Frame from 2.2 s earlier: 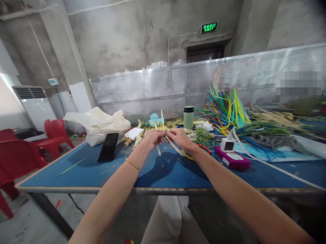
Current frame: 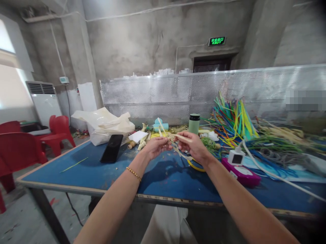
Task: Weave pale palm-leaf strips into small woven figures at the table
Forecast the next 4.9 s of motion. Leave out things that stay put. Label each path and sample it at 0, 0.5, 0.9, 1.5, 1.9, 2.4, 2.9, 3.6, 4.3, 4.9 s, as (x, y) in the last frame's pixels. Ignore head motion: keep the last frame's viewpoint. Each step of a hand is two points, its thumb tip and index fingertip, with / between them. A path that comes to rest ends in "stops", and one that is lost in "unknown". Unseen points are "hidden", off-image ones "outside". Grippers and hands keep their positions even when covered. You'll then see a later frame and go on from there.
pale palm-leaf strip weaving: (170, 139) (170, 138) (171, 140) (170, 141) (171, 140) (169, 140) (165, 140) (165, 140) (168, 141) (163, 141)
right hand: (177, 136)/(176, 138) (174, 135)/(173, 137) (173, 136)/(176, 143) (173, 141)/(175, 146) (174, 138)/(176, 145) (174, 139)/(176, 145) (168, 142)/(168, 145) (168, 143)/(169, 148) (170, 144)/(172, 150) (168, 146)/(170, 151)

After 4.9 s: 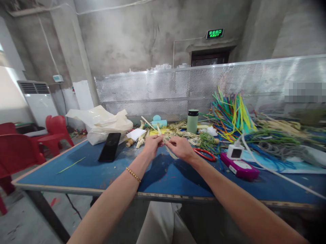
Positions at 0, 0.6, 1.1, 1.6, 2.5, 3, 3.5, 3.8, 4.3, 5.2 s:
left hand: (166, 137)/(165, 137) (163, 137)/(164, 136) (163, 137)/(164, 137) (163, 138)/(164, 138) (163, 138)/(163, 138) (163, 138)/(164, 137) (166, 138)/(166, 138) (167, 139)/(167, 139) (168, 142)/(167, 143) (172, 142)/(169, 145)
right hand: (167, 143)/(169, 148) (167, 145)/(167, 146) (167, 145)/(165, 145) (171, 147)/(166, 143) (168, 145)/(166, 144) (168, 142)/(164, 142) (166, 141)/(162, 140) (166, 142)/(163, 144) (169, 139)/(168, 141) (170, 139)/(169, 142)

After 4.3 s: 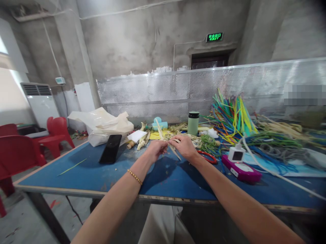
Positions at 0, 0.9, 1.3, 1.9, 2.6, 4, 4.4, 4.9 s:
left hand: (169, 144)/(168, 145) (173, 144)/(170, 147) (172, 147)/(171, 147) (173, 148)/(174, 145) (169, 147)/(170, 142) (167, 142)/(167, 139) (165, 140)/(165, 136) (167, 143)/(166, 140)
right hand: (170, 141)/(169, 143) (171, 141)/(170, 144) (170, 141)/(170, 144) (170, 144)/(171, 146) (171, 143)/(171, 146) (176, 134)/(174, 139) (171, 141)/(168, 139) (169, 142)/(165, 143)

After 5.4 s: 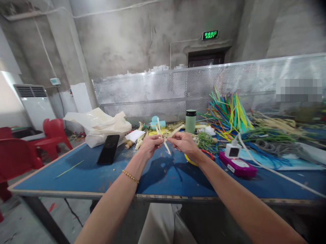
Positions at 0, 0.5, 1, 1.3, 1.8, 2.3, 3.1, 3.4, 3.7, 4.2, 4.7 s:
right hand: (167, 138)/(170, 144) (166, 141)/(169, 145) (167, 142)/(170, 144) (166, 142)/(168, 145) (168, 142)/(166, 143) (170, 140)/(169, 142) (168, 144)/(165, 145) (172, 139)/(167, 140) (171, 139)/(168, 140) (172, 143)/(166, 141) (175, 133)/(174, 135)

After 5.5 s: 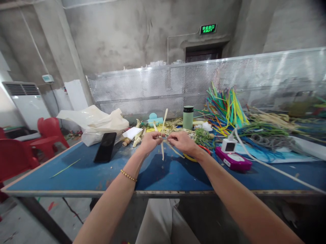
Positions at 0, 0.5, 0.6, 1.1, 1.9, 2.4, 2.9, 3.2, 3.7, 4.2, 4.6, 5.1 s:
left hand: (164, 140)/(166, 137) (167, 142)/(168, 137) (166, 142)/(167, 136) (166, 142)/(167, 136) (169, 143)/(167, 141) (169, 143)/(165, 141) (164, 139)/(162, 134) (160, 138)/(158, 131) (162, 138)/(161, 131) stops
right hand: (170, 140)/(168, 143) (168, 141)/(166, 144) (168, 142)/(167, 144) (168, 141)/(169, 145) (166, 139)/(167, 140) (166, 138)/(167, 142) (180, 124)/(178, 127) (172, 132)/(173, 138) (165, 140)/(167, 145) (165, 139)/(168, 141) stops

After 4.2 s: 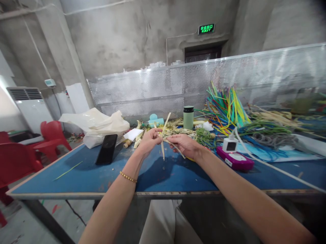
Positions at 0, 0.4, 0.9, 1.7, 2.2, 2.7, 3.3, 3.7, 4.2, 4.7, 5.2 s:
left hand: (165, 139)/(163, 132) (164, 138)/(161, 132) (164, 139)/(162, 133) (162, 137)/(162, 133) (163, 139)/(163, 134) (162, 142)/(163, 136) (167, 144)/(167, 135) (169, 144)/(169, 137) (169, 143)/(164, 146) stops
right hand: (166, 140)/(168, 142) (165, 142)/(170, 141) (165, 139)/(169, 140) (164, 139)/(162, 136) (165, 139)/(161, 140) (165, 140)/(163, 142) (164, 138)/(168, 140) (164, 137)/(169, 139) (165, 137)/(168, 138) (165, 138)/(167, 138) (169, 130)/(169, 138)

